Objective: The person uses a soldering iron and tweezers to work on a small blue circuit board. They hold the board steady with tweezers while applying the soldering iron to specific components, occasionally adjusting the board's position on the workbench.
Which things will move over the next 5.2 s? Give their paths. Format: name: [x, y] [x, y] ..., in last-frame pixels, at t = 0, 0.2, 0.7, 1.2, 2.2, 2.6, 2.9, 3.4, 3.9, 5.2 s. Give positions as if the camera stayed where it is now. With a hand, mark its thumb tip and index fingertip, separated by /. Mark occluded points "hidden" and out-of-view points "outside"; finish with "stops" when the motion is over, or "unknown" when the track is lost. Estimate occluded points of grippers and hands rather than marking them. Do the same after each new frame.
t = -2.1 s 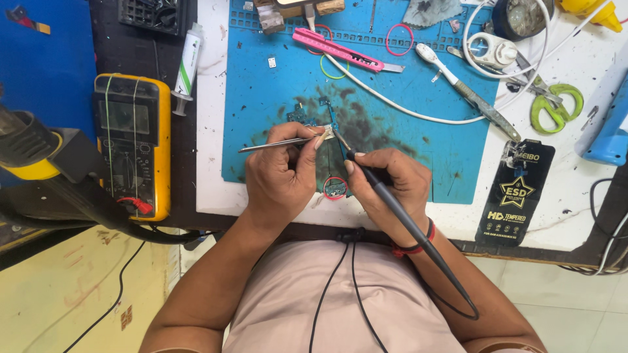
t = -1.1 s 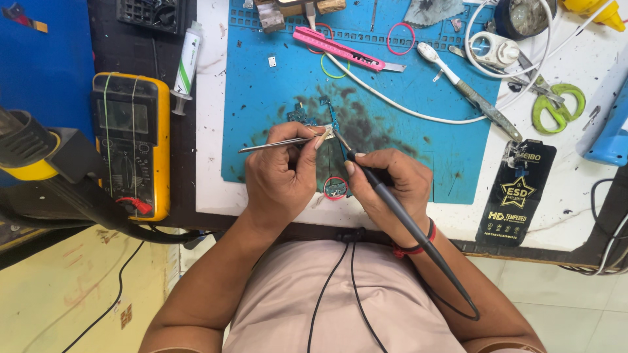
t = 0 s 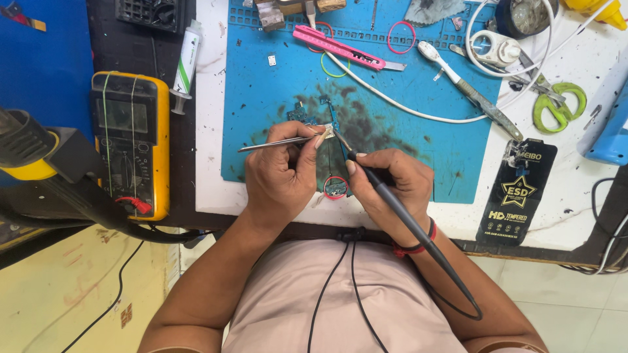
black soldering iron: [388, 195] [389, 195] [387, 195] [387, 195] [389, 195] [389, 195] [387, 197] [389, 198] [401, 195] [397, 200]

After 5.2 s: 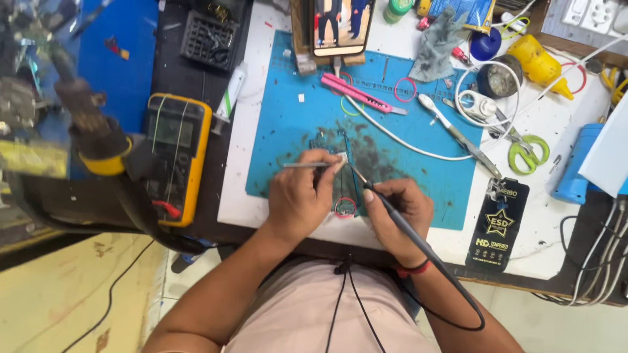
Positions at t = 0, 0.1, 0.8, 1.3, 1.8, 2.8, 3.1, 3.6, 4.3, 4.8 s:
black soldering iron: [397, 219] [396, 215] [380, 215] [377, 212] [419, 205] [415, 202] [414, 204] [409, 203] stops
metal tweezers: [310, 165] [306, 162] [299, 170] [294, 164] [292, 139] [309, 109] [322, 112] [321, 119] [319, 113] [320, 112]
small blue circuit board: [341, 158] [340, 154] [343, 166] [339, 164] [339, 173] [334, 169] stops
left hand: [335, 163]/[329, 156] [336, 162]/[329, 154] [333, 168]/[323, 160] [332, 165]/[323, 157] [331, 155]/[321, 149] [335, 148]/[331, 135] [340, 153]/[336, 140] [337, 159]/[333, 148] [338, 152]/[335, 143] [338, 151]/[335, 141]
right hand: [368, 190]/[377, 188] [369, 191]/[377, 188] [352, 189]/[369, 169] [351, 188]/[363, 172] [381, 184]/[387, 177] [372, 192]/[385, 189] [371, 191]/[383, 186] [370, 189]/[382, 185] stops

